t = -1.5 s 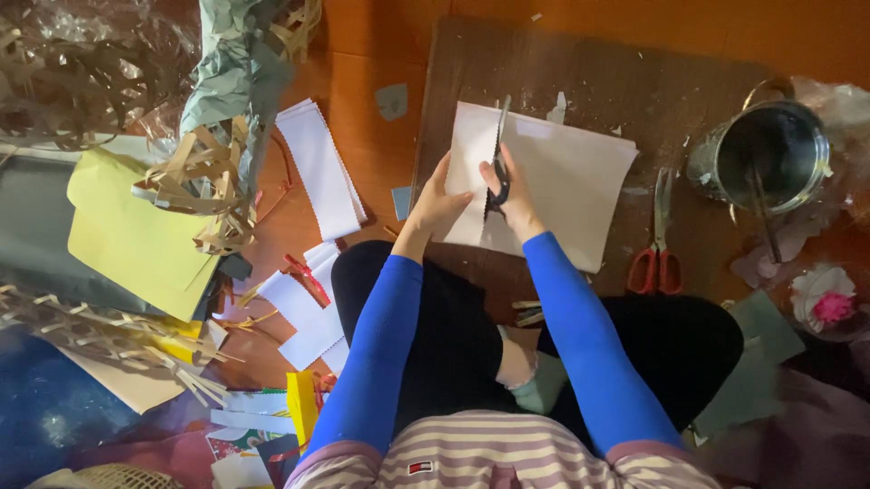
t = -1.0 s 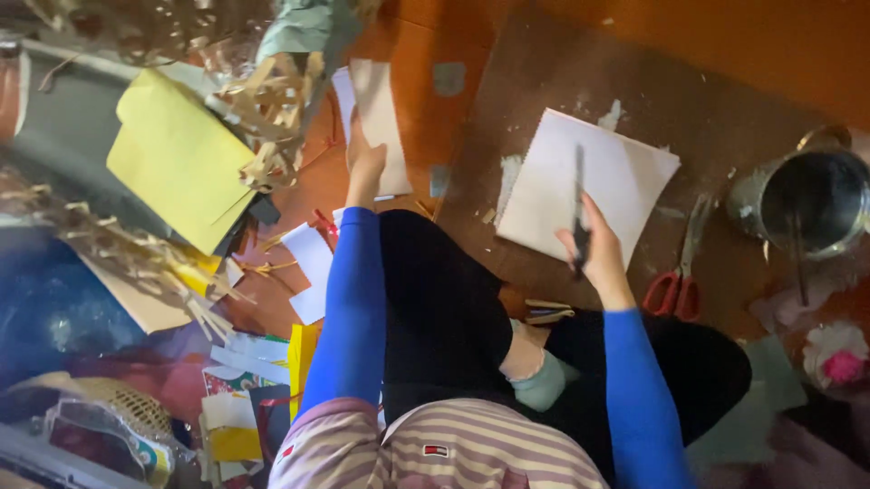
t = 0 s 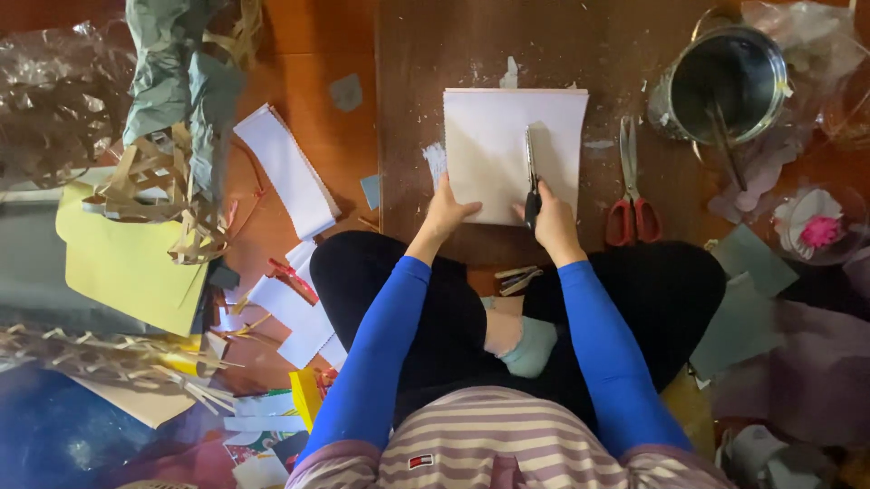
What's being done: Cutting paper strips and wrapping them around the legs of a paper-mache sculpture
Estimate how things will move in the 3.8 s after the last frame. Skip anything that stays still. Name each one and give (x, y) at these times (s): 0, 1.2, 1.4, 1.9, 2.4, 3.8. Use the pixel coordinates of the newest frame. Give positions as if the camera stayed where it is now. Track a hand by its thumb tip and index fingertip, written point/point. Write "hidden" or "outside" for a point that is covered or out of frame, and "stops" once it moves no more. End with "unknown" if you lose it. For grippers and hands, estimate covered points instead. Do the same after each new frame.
black-handled pinking shears: (531, 183) (475, 217) (473, 208) (474, 202) (475, 196) (480, 163)
folded white paper stack: (514, 153) (476, 114) (482, 125) (488, 148) (493, 163) (520, 165)
left hand: (482, 201)/(457, 174) (456, 172)/(413, 135) (455, 177)/(413, 135) (450, 176)/(418, 135) (453, 180)/(423, 139) (453, 166)/(421, 117)
right hand: (513, 207)/(538, 181) (453, 230)/(471, 195) (455, 226)/(468, 194) (454, 217)/(473, 192) (461, 210)/(475, 181) (465, 167)/(483, 138)

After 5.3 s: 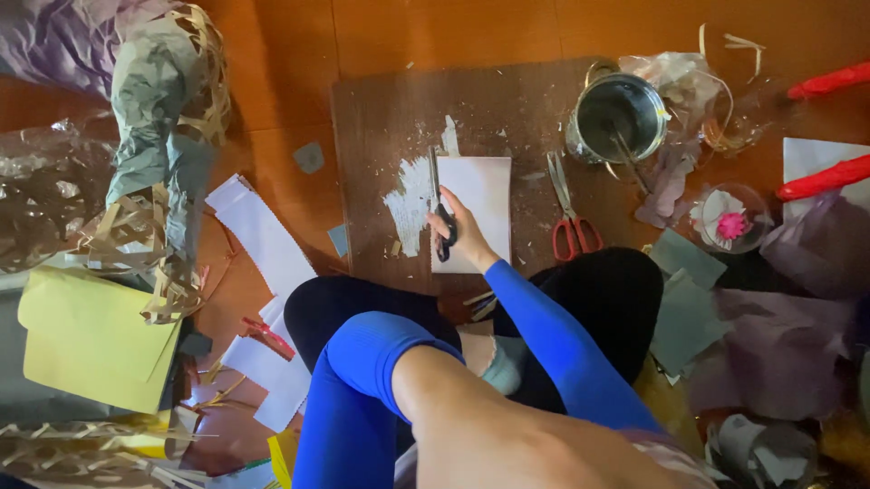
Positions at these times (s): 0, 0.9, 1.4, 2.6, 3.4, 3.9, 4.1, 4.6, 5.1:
black-handled pinking shears: (439, 206) (498, 245) (499, 248) (462, 282) (442, 268) (450, 269) (448, 281) (442, 264) (443, 261)
folded white paper stack: (474, 213) (474, 213) (468, 226) (415, 178) (418, 188) (427, 203) (426, 214) (432, 221) (429, 224)
left hand: (612, 413)/(650, 423) (427, 256)/(416, 248) (455, 249)/(435, 234) (414, 222)/(377, 196) (417, 228)/(385, 201) (427, 236)/(394, 210) (424, 235)/(395, 206) (424, 241)/(399, 208) (415, 229)/(394, 202)
right hand: (426, 217)/(439, 190) (491, 264)/(495, 251) (503, 269)/(498, 250) (458, 304)/(464, 263) (427, 284)/(438, 250) (427, 279)/(434, 250) (431, 293)/(437, 269) (419, 274)/(436, 251) (424, 273)/(433, 248)

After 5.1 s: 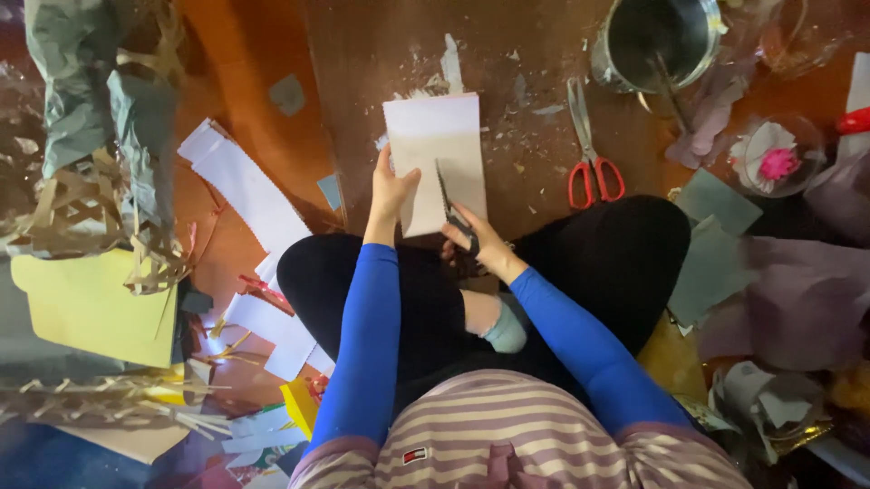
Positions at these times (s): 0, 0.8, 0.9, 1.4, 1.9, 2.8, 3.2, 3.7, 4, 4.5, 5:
black-handled pinking shears: (451, 213) (449, 202) (448, 201) (449, 188) (457, 178) (603, 141) (607, 133) (604, 140) stops
folded white paper stack: (436, 163) (441, 168) (440, 168) (447, 172) (479, 182) (487, 189) (487, 189) (471, 167) (454, 166) (260, 197) (245, 192)
folded white paper strip: hidden hidden hidden hidden (433, 186) (244, 209) (239, 210) (239, 210) (239, 210) hidden hidden
left hand: (421, 170)/(397, 139) (422, 173)/(392, 135) (422, 172)/(390, 132) (428, 178)/(397, 135) (440, 186)/(409, 144) (242, 223)/(191, 196) (341, 200)/(322, 178) (435, 203)/(426, 203) (420, 206)/(415, 176) (246, 252)/(223, 221) (305, 223)/(263, 186)
right hand: (431, 225)/(441, 194) (426, 211)/(440, 180) (426, 209)/(441, 176) (427, 197)/(442, 166) (437, 185)/(458, 155) (597, 182)/(602, 127) (595, 172)/(590, 162) (464, 258)/(467, 241) (422, 246)/(410, 235) (452, 266)/(443, 258) (451, 266)/(439, 243)

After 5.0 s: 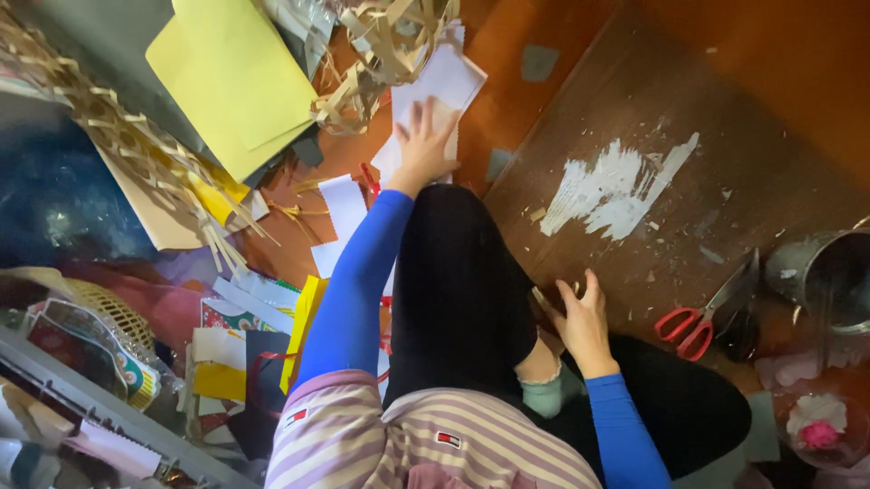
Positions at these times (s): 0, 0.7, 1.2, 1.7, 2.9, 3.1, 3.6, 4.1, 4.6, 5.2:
folded white paper stack: (438, 102) (420, 130) stops
bunch of red and white paper strips: hidden hidden hidden hidden (653, 292) (633, 322) (666, 348) (677, 369) (633, 312) (701, 420)
small cream and metal stapler: (544, 302) (561, 291) (658, 311) (752, 331) (755, 375) stops
left hand: (460, 169)/(461, 112) (473, 56)/(474, 25) (441, 81)/(435, 54) (455, 60)/(458, 48) (620, 286)/(619, 292) (589, 233)/(583, 229) (566, 230)/(568, 217) (609, 293)/(604, 278) (525, 258)/(520, 247) (609, 376)/(640, 346)
right hand: (552, 307)/(560, 281) (551, 280)/(563, 285) (674, 313)/(677, 300) (717, 318)/(724, 323) (584, 286)/(621, 268) (606, 318)/(617, 313) (734, 396)/(736, 390) (640, 318)/(621, 288) (687, 337)/(699, 326) (787, 488)/(792, 483)

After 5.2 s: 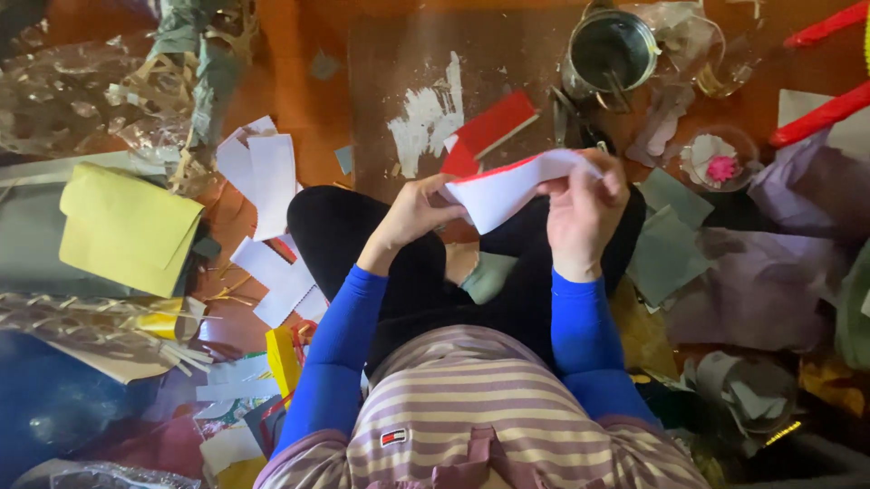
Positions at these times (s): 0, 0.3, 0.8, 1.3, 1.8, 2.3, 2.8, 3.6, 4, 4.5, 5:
bunch of red and white paper strips: (492, 170) (490, 175) (473, 188) (460, 187) (464, 162) (490, 153) (490, 153) (490, 153) (496, 163) (504, 169) (497, 258)
long white zigzag-edged strip: hidden hidden hidden (462, 191) (471, 163) (485, 171) (500, 209) (612, 309) stops
left hand: (472, 216)/(470, 180) (474, 205)/(472, 189) (467, 200)/(466, 194) (437, 165)/(442, 155) (461, 183)/(469, 161) (459, 184)/(435, 139) (479, 251)/(484, 239) (482, 272)/(491, 261) (457, 216)/(449, 203) (453, 211)/(453, 203) (500, 221)/(511, 205)
right hand: (576, 167)/(575, 162) (614, 173)/(610, 165) (576, 196)/(572, 188) (499, 247)/(491, 240) (501, 161)/(503, 138) (485, 173)/(486, 166) (544, 150)/(506, 137) (800, 355)/outside (496, 196)/(505, 175) (516, 158)/(530, 146) (797, 296)/(817, 285)

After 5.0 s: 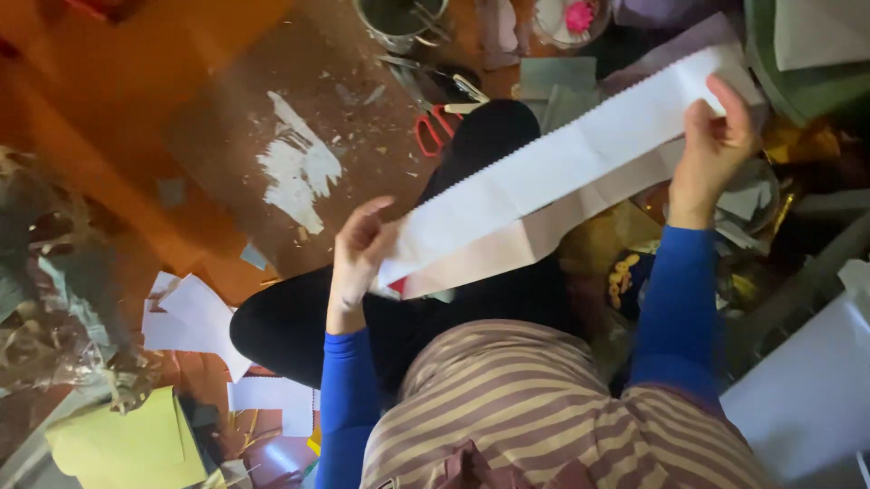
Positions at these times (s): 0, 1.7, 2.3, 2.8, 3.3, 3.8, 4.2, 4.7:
bunch of red and white paper strips: (398, 284) (260, 384) stops
long white zigzag-edged strip: (557, 166) (496, 260) stops
paper-covered bamboo animal sculpture: (48, 278) hidden (54, 319) (147, 274) (154, 271) (129, 285) (91, 308) (127, 287)

